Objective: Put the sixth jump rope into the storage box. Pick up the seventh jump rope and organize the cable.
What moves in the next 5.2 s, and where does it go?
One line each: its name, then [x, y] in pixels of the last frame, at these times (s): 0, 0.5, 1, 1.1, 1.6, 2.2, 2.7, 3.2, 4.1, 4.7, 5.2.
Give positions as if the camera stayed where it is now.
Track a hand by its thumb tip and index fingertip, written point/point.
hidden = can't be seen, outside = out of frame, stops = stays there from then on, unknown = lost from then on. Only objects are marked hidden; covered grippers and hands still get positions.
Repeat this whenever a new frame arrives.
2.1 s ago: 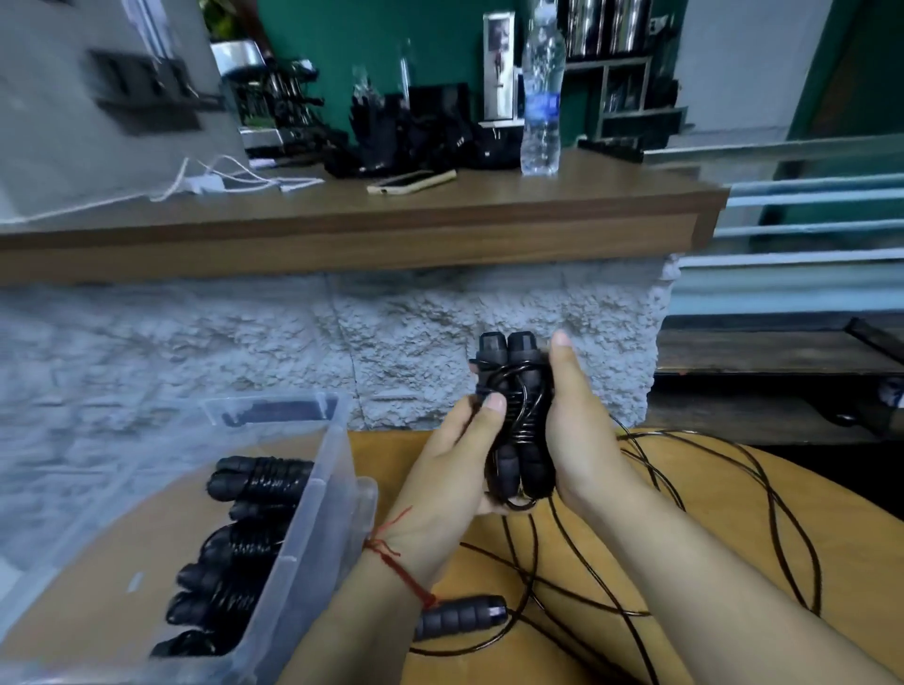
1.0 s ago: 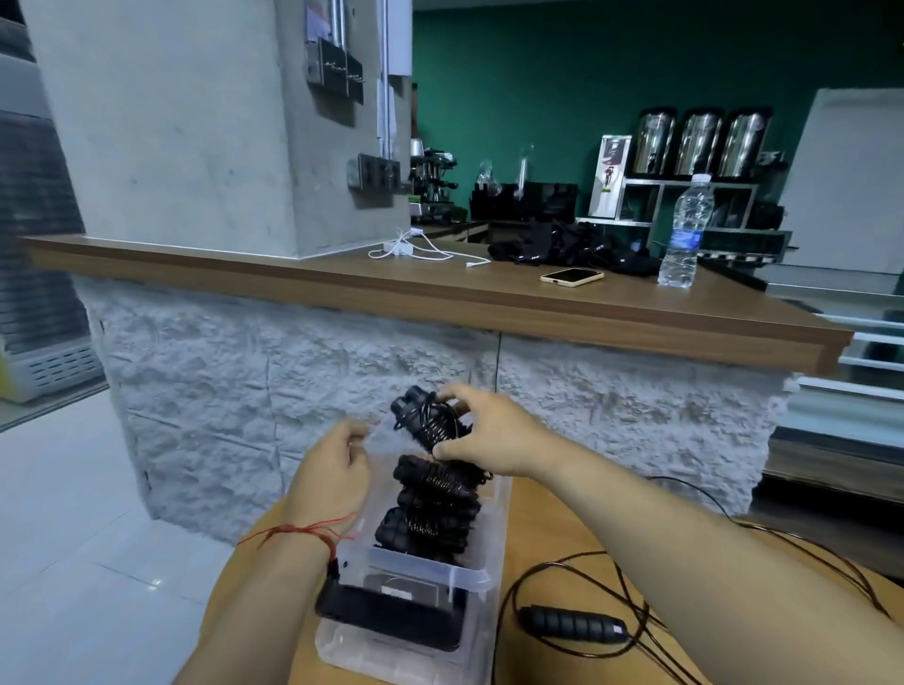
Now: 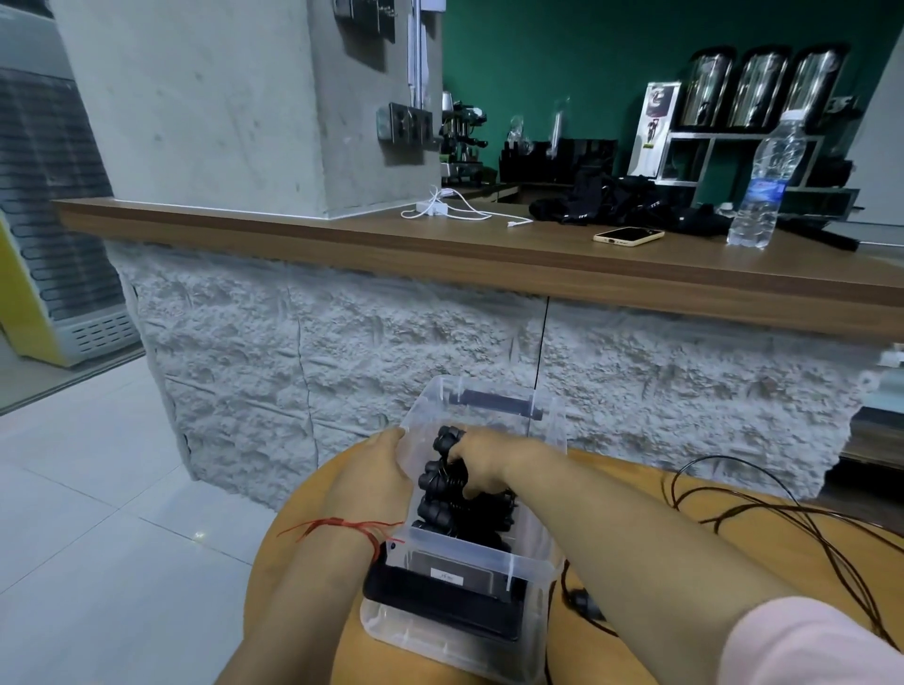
bundled black jump rope: [452, 449] [472, 445] stops
black jump rope with foam handles: [585, 605] [585, 605] [585, 605] [585, 605] outside outside [584, 522] [595, 556] [541, 463] [724, 667] [656, 556]
left hand: [384, 463]/[399, 423] [437, 442]/[440, 419] [690, 520]/[686, 532] [719, 581]/[716, 596] outside outside [789, 475]/[774, 442] [772, 531]/[747, 485] [604, 392]/[623, 426] outside [803, 479]/[846, 537]
right hand: [466, 497]/[452, 459] [507, 464]/[493, 409] [804, 510]/[772, 473] [901, 558]/[862, 527] outside outside outside outside outside outside outside

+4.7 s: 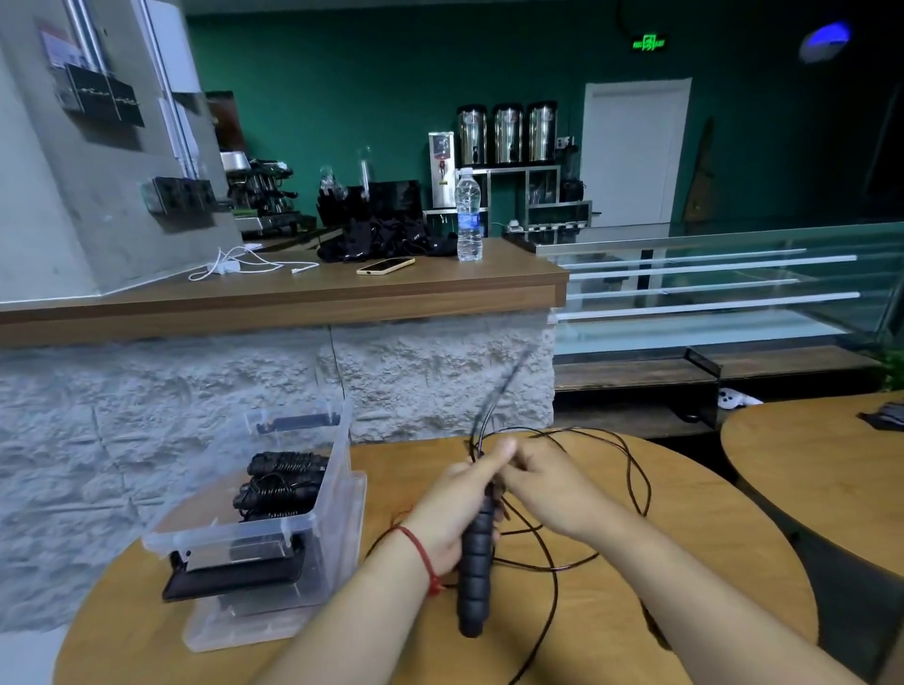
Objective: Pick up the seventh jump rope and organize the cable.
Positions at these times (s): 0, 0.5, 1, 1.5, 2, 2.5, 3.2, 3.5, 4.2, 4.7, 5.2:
black jump rope with foam handles: [476, 551] [440, 505] [320, 433] [480, 564] [424, 494] [343, 494] [480, 556] [405, 496] [396, 516] [493, 567] [366, 482]
left hand: [513, 436]/[511, 474] [420, 402]/[429, 425] [274, 342]/[288, 367] [505, 424]/[520, 482] [389, 401]/[411, 416] [335, 368]/[336, 401] [471, 433]/[500, 454] [379, 400]/[395, 414] [413, 406]/[410, 435] [489, 447]/[509, 473] [334, 374]/[333, 402]
right hand: [493, 460]/[493, 485] [513, 491]/[547, 515] [581, 475]/[594, 503] [497, 436]/[496, 465] [519, 478]/[548, 505] [587, 492]/[591, 517] [494, 492]/[484, 466] [547, 488]/[548, 514] [572, 449]/[576, 474] [481, 480]/[494, 493] [559, 497]/[589, 528]

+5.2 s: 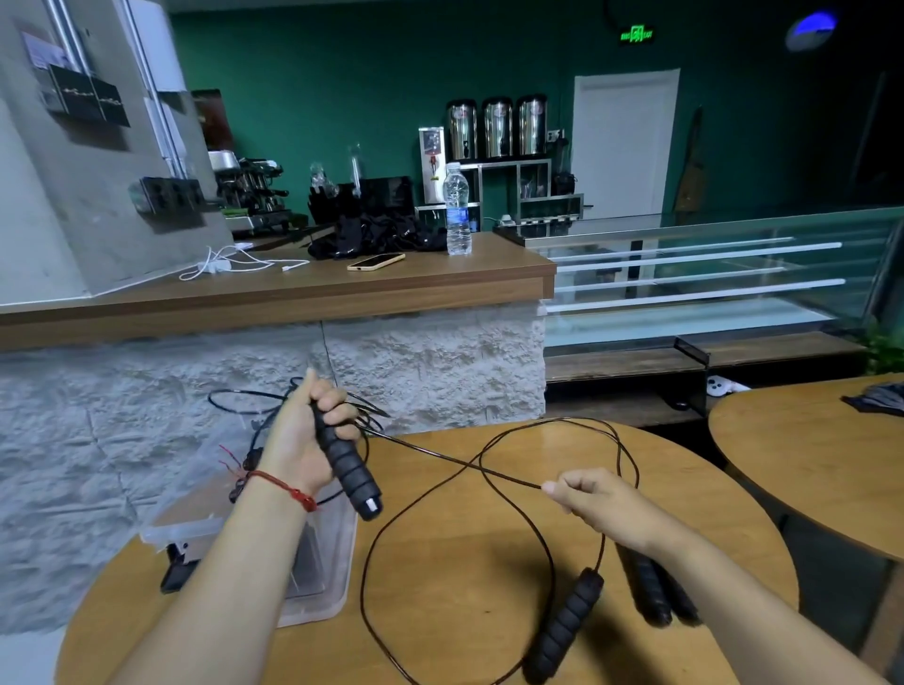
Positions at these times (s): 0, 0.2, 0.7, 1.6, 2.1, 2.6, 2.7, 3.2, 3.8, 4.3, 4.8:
black jump rope with foam handles: [346, 463] [341, 486] [469, 545] [456, 508] [467, 513] [504, 460] [515, 440] [521, 439] [512, 423] [477, 425] [472, 436]
left hand: [321, 369]/[321, 396] [337, 371]/[328, 408] [490, 421]/[510, 463] [434, 406]/[429, 429] [458, 421]/[471, 438] [535, 381]/[531, 398] [529, 337]/[513, 361] [451, 396]/[433, 364] [505, 486]/[479, 401] [474, 461]/[467, 426] [465, 474]/[459, 442]
right hand: [543, 482]/[573, 510] [559, 470]/[580, 491] [476, 445]/[481, 457] [478, 530]/[479, 493] [478, 494]/[463, 484] [480, 468]/[490, 457] [487, 447]/[504, 437] [494, 438]/[507, 430] [480, 428]/[482, 418] [480, 410]/[475, 414] [491, 402]/[477, 408]

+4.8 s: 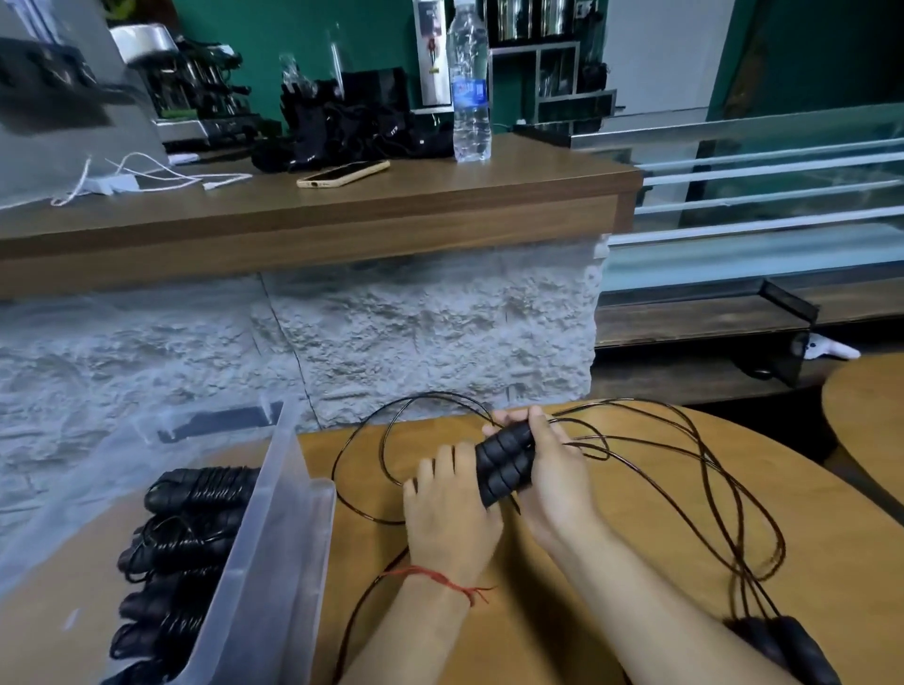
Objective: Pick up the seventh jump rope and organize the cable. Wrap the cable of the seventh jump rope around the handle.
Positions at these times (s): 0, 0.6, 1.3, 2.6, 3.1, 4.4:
black jump rope with foam handles: [501, 463] [468, 464] [468, 468] [439, 460] [427, 460] [435, 436]
left hand: [489, 518]/[480, 470] [455, 495]/[453, 459] [448, 497]/[453, 474] [463, 452]/[470, 440] [451, 455]/[454, 445] [439, 430]/[440, 442]
right hand: [531, 411]/[510, 422] [553, 405]/[525, 450] [490, 440]/[476, 427] [479, 456]/[491, 476] [473, 473]/[483, 496] [481, 441]/[487, 451]

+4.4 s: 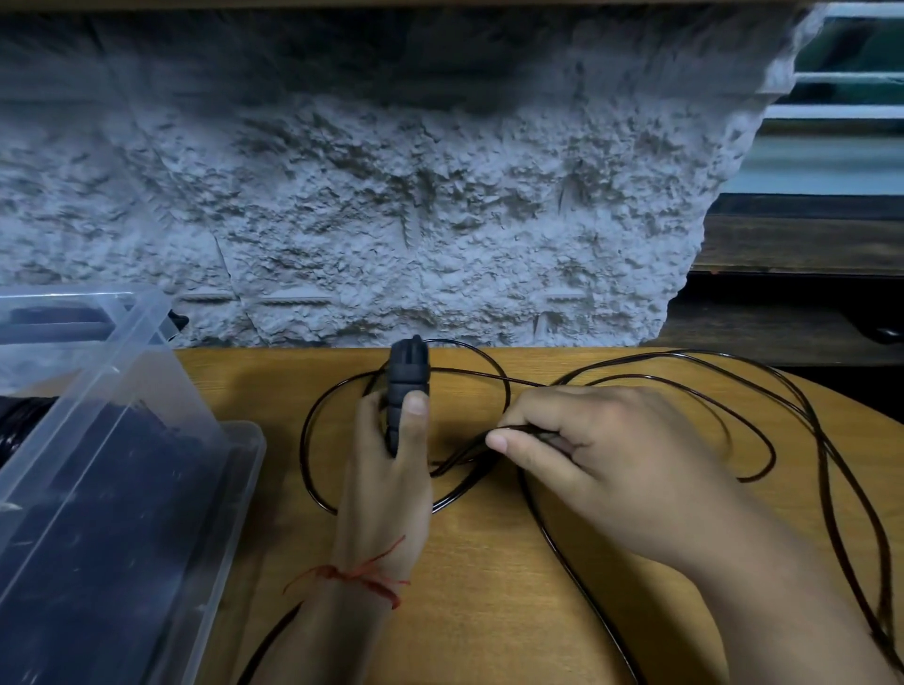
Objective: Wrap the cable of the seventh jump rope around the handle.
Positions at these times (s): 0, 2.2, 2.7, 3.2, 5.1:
black jump rope with foam handles: [408, 400] [413, 421] [411, 417] [422, 416] [426, 423]
right hand: [496, 431]/[502, 441] [456, 473]/[470, 480] [440, 478]/[455, 485] [449, 503]/[478, 504] [463, 470]/[457, 458]

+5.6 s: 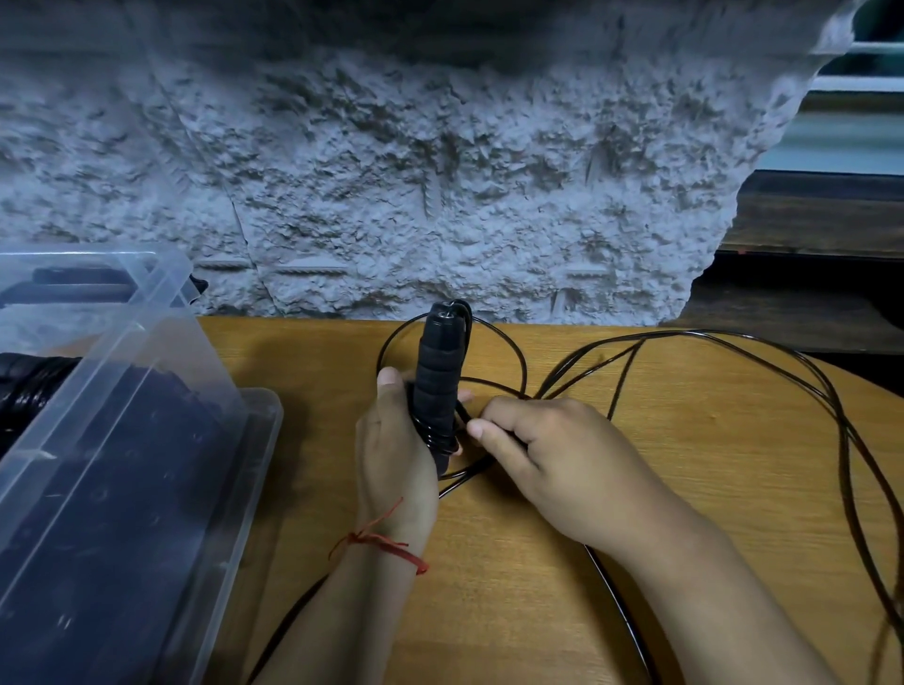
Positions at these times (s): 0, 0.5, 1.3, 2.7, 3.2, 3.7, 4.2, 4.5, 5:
black jump rope with foam handles: [438, 388] [412, 372] [418, 372] [563, 506] [488, 425] [467, 410] [472, 392] [499, 397] [504, 403]
left hand: [384, 371]/[462, 394] [363, 370]/[403, 400] [377, 366]/[404, 387] [535, 442]/[521, 484] [454, 389]/[490, 416] [446, 371]/[504, 393] [491, 389]/[497, 411] [544, 442]/[500, 388] [482, 430]/[499, 401]
right hand: [473, 423]/[502, 456] [469, 444]/[481, 459] [471, 419]/[488, 457] [558, 450]/[565, 432] [520, 407]/[519, 441] [532, 425]/[511, 431] [518, 404]/[523, 444] [513, 406]/[514, 449] [517, 418]/[523, 463]

